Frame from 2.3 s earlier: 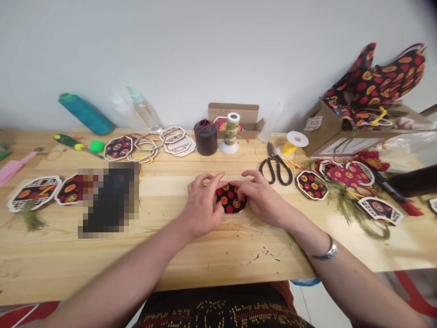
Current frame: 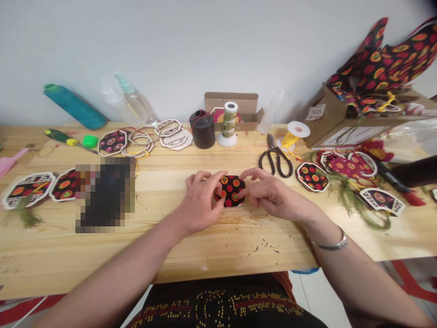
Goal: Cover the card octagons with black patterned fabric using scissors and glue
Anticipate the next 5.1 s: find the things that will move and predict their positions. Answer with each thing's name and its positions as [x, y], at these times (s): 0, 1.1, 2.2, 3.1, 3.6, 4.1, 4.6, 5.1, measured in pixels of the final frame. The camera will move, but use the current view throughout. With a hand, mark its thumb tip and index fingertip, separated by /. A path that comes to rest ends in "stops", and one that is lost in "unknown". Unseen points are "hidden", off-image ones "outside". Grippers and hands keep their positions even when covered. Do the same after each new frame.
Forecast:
left hand: [220, 197]/[228, 173] [209, 192]/[217, 168] [204, 187]/[214, 167] [203, 188]/[216, 169] [206, 190]/[222, 175] [208, 190]/[226, 177] [205, 189]/[221, 170] [204, 189]/[219, 167]
right hand: [263, 196]/[260, 212] [262, 186]/[257, 197] [263, 184]/[257, 196] [265, 188]/[258, 200] [263, 194]/[261, 209] [264, 194]/[259, 209] [263, 187]/[257, 198] [260, 183]/[254, 195]

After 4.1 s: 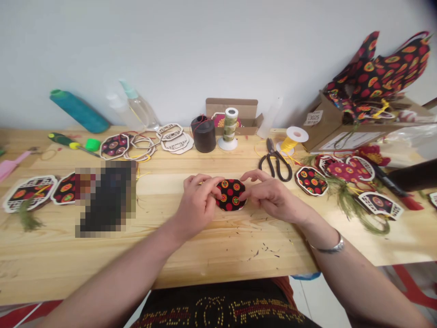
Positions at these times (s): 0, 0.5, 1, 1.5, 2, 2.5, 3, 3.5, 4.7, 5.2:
left hand: [209, 193]/[226, 181] [206, 193]/[222, 174] [205, 193]/[220, 171] [203, 192]/[216, 173] [211, 193]/[223, 176] [218, 205]/[238, 190] [207, 189]/[215, 169] [211, 192]/[222, 168] [211, 182]/[215, 172] [213, 185]/[216, 175]
right hand: [264, 198]/[259, 213] [263, 191]/[257, 202] [260, 187]/[255, 199] [266, 191]/[263, 204] [265, 197]/[263, 211] [260, 203]/[259, 219] [265, 190]/[259, 200] [259, 188]/[251, 199] [266, 188]/[260, 200] [264, 195]/[263, 211]

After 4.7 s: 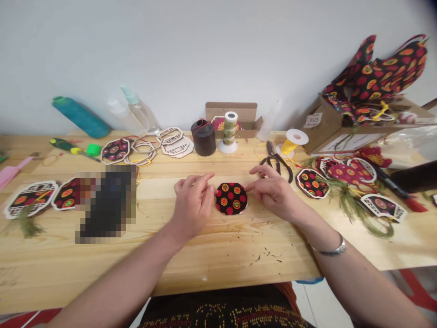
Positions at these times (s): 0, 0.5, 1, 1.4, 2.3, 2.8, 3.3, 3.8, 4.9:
left hand: [211, 186]/[216, 176] [213, 189]/[217, 178] [216, 191]/[217, 173] [216, 213]/[228, 194] [211, 217]/[231, 198] [204, 210]/[217, 188] [206, 208]/[212, 183] [207, 209]/[214, 184] [217, 201]/[210, 182]
right hand: [266, 192]/[261, 204] [265, 199]/[264, 215] [273, 200]/[263, 214] [261, 211]/[255, 228] [259, 213]/[253, 230] [267, 204]/[261, 217] [254, 201]/[248, 194] [238, 213]/[238, 185] [242, 224]/[250, 174]

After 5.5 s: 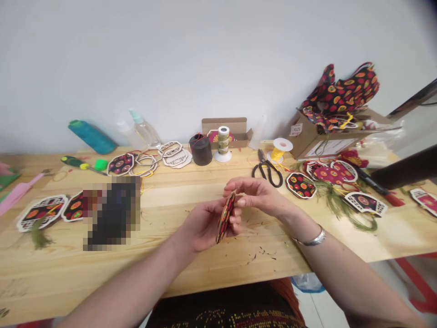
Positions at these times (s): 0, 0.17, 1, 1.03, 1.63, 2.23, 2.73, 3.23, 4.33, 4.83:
octagon covered in black patterned fabric: [226, 216] [224, 217] [234, 198] [233, 198] [235, 196] [232, 195] [233, 203] [231, 218] stops
left hand: [231, 207]/[237, 202] [233, 207]/[237, 206] [230, 196]/[232, 194] [230, 196]/[232, 193] [228, 198]/[231, 196] [226, 197]/[229, 193] [229, 208]/[232, 204] [225, 223]/[229, 218] [209, 216]/[214, 197] [212, 221]/[217, 197]
right hand: [237, 203]/[226, 190] [234, 205]/[231, 199] [247, 174]/[241, 189] [247, 174]/[241, 188] [241, 182]/[242, 188] [242, 181]/[239, 174] [234, 230]/[229, 177] [232, 238]/[227, 190] [251, 215]/[232, 208] [250, 216]/[226, 209]

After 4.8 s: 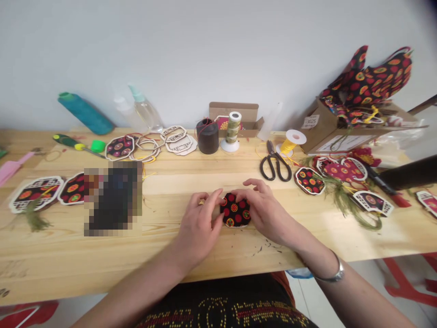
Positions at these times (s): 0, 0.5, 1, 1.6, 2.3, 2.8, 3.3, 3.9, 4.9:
wooden lattice octagon panel: [174, 134] [174, 134] [174, 134] [174, 134] [172, 131] [171, 127] [212, 164] [271, 170] [251, 173]
thin wooden octagon outline frame: [147, 146] [147, 146] [147, 146] [147, 146] [147, 146] [147, 146] [147, 146] [150, 144] [175, 128]
thin wooden octagon outline frame: [147, 144] [147, 144] [147, 144] [147, 144] [147, 144] [147, 144] [147, 144] [152, 142] [176, 125]
left hand: [218, 211]/[224, 188] [217, 209]/[224, 188] [218, 203]/[223, 187] [172, 143]/[174, 144] [171, 140]/[173, 140] [168, 133]/[170, 129] [196, 188]/[201, 175] [158, 157]/[154, 163] [162, 130]/[160, 132]
right hand: [258, 209]/[233, 201] [273, 187]/[269, 191] [273, 186]/[276, 204] [262, 197]/[262, 191] [261, 196]/[261, 196] [260, 197]/[262, 197] [273, 203]/[252, 187] [282, 174]/[274, 167] [256, 174]/[258, 174]

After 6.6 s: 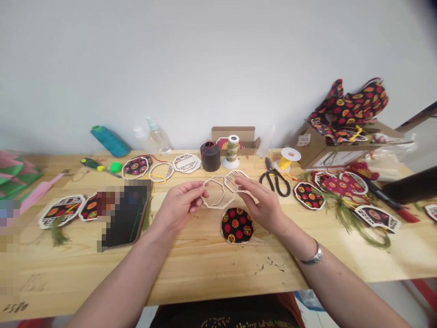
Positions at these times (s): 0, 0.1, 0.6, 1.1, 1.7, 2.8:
thin wooden octagon outline frame: [212, 193] [212, 193] [212, 193] [214, 186] [259, 164] [231, 190]
thin wooden octagon outline frame: [221, 194] [206, 179] [164, 171] stops
left hand: [211, 189]/[209, 187] [197, 181]/[194, 181] [206, 188]/[202, 183] [208, 196]/[211, 199] [227, 192]/[232, 189] [223, 187]/[222, 179]
right hand: [244, 193]/[234, 181] [245, 190]/[236, 180] [245, 189]/[236, 185] [246, 187]/[239, 184] [265, 168]/[262, 167] [242, 187]/[237, 180]

